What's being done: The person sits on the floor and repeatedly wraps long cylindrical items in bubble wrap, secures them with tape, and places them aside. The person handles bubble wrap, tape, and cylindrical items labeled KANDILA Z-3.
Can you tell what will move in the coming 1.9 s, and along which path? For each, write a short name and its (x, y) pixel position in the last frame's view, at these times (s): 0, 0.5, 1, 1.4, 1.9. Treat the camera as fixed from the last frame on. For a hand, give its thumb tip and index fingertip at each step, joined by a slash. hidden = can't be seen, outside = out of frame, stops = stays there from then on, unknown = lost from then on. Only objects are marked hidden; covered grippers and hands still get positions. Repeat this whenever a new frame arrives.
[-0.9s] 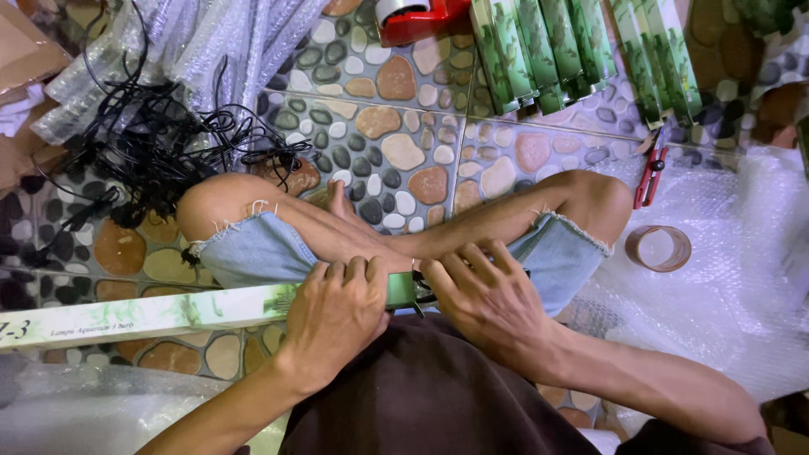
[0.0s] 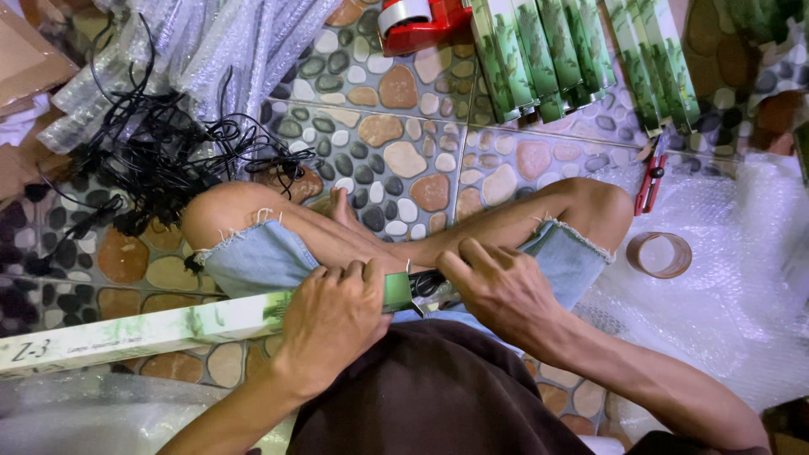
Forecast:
long green and white KANDILA Z-3 box: (202, 322) (206, 315) (206, 305) (237, 329) (255, 314)
bundled black power cord: (430, 284) (438, 300) (425, 335) (425, 332) hidden
left hand: (384, 325)/(371, 295) (397, 333)/(386, 298) (370, 347)/(371, 332) (397, 362)/(388, 337) (407, 346)/(403, 313)
right hand: (472, 267)/(456, 270) (469, 315)/(456, 296) (450, 334)/(425, 334) (429, 344)/(419, 324) (435, 316)/(402, 295)

